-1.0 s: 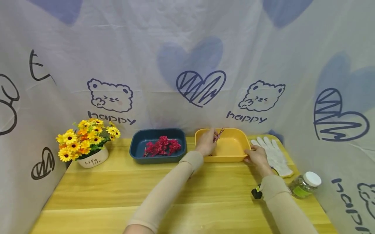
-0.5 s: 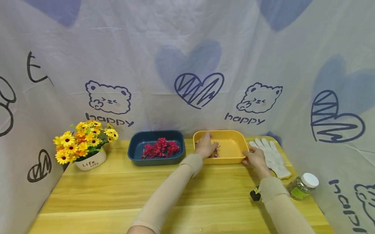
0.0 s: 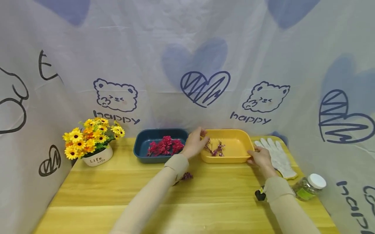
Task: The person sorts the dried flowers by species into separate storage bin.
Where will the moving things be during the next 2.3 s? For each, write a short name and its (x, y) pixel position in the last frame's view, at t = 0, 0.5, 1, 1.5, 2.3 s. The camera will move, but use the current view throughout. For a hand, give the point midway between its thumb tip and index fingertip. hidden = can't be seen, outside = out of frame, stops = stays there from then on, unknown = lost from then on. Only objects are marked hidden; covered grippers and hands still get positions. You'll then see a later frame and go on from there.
purple dried flower sprig: (186, 177) (186, 177) (187, 176) (197, 167) (227, 141)
left hand: (205, 134) (194, 163) (187, 175) (198, 166) (226, 141)

